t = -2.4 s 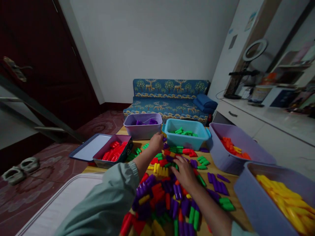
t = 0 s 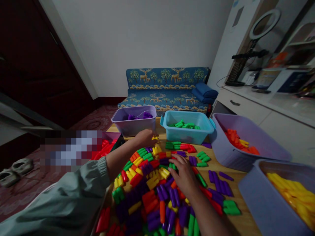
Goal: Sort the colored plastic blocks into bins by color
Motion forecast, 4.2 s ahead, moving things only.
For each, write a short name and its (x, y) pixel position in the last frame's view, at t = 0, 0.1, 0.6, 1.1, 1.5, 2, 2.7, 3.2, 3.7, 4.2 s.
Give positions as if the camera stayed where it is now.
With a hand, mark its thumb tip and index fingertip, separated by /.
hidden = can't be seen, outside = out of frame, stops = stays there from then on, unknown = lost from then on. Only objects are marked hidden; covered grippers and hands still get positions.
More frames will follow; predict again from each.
left hand: (158, 144)/(159, 140) (157, 141)/(156, 135) (158, 147)/(157, 139) (154, 148)/(156, 140) (154, 149)/(159, 140) (159, 153)/(162, 147) (161, 173)/(163, 164) (160, 171)/(162, 161) (165, 160)/(168, 151) (171, 167)/(176, 157)
right hand: (172, 167)/(168, 162) (172, 168)/(168, 162) (171, 167)/(168, 162) (171, 165)/(169, 159) (167, 150)/(169, 142) (164, 155)/(160, 149) (203, 150)/(202, 146) (201, 150)/(203, 146) (189, 152)/(191, 151) (170, 161)/(169, 159)

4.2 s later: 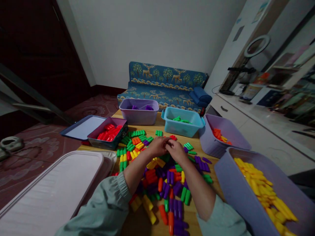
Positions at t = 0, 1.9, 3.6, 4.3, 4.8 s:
left hand: (168, 149)/(173, 142) (147, 135)/(149, 129) (155, 135)/(158, 133) (156, 160)/(161, 152) (155, 161)/(161, 152)
right hand: (168, 145)/(166, 144) (150, 136)/(146, 128) unknown

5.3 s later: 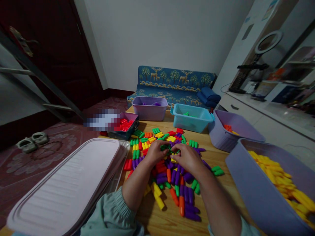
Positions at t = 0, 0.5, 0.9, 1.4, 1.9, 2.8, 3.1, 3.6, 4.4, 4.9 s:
bunch of purple blocks: (166, 148) (169, 148) (170, 148) (173, 148) (169, 142) (157, 144) (158, 143) (171, 141) stops
left hand: (167, 150)/(171, 144) (167, 147)/(170, 144) (167, 147)/(169, 143) (167, 147)/(170, 143) (173, 146)/(172, 138) (159, 134)/(159, 137) (159, 135)/(161, 135) (170, 142)/(169, 137) (169, 143)/(168, 144) (168, 140)/(168, 141)
right hand: (172, 156)/(171, 151) (171, 164)/(167, 155) (176, 150)/(171, 140) (174, 150)/(172, 143) (172, 143)/(173, 139) (193, 157)/(194, 148) (193, 152)/(191, 148) (176, 140)/(175, 140) (173, 144)/(175, 141) (173, 146)/(173, 141)

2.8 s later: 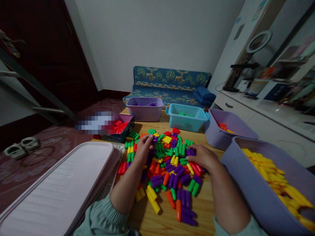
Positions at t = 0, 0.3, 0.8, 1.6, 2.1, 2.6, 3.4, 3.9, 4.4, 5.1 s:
bunch of purple blocks: (152, 146) (153, 144) (166, 142) (167, 143) (165, 143) (167, 142) (165, 144) stops
left hand: (154, 135)/(154, 138) (154, 136)/(156, 136) (165, 143)/(164, 138) (164, 144)/(163, 145) (163, 141)/(163, 142) (167, 144)/(167, 140) (166, 145)/(165, 140) stops
right hand: (189, 157)/(190, 148) (188, 152)/(187, 148) (171, 141)/(170, 140) (167, 145)/(170, 141) (168, 147)/(168, 142) (169, 144)/(169, 140) (166, 148)/(164, 141) stops

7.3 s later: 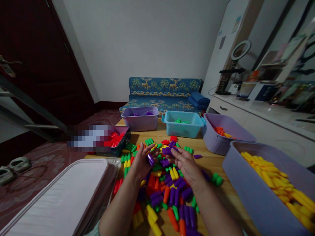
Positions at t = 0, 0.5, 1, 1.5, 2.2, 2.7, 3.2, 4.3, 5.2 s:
bunch of purple blocks: (162, 153) (160, 156) (162, 153) (148, 146) (148, 113) hidden hidden hidden hidden
left hand: (145, 142)/(155, 145) (154, 147)/(160, 148) (165, 156)/(164, 150) (146, 140)/(150, 140) (142, 102)/(142, 105) (146, 161)/(149, 153) (155, 164)/(158, 153) (151, 151)/(152, 147) (158, 156)/(158, 153)
right hand: (171, 149)/(168, 149) (163, 154)/(161, 149) (165, 154)/(164, 149) (166, 157)/(165, 154) (168, 156)/(167, 155) (173, 153)/(171, 152) (168, 166)/(165, 155) (165, 157)/(162, 154) (160, 160)/(160, 154)

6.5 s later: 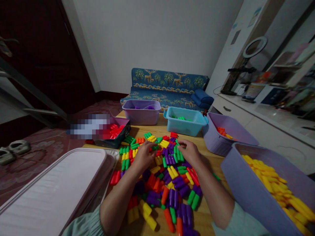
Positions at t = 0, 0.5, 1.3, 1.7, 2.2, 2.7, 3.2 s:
bunch of purple blocks: (170, 159) (170, 160) (166, 152) (164, 157) (161, 150) (154, 151) (155, 151)
left hand: (156, 151)/(157, 146) (136, 162)/(146, 159) (146, 153)/(148, 151) (150, 144)/(151, 146) (155, 151)/(158, 147) (154, 146)/(156, 144) (155, 146)/(160, 147)
right hand: (178, 147)/(176, 143) (178, 164)/(165, 153) (170, 156)/(165, 145) (170, 163)/(160, 154) (164, 147)/(162, 141) (166, 143)/(162, 137) (151, 157)/(158, 142)

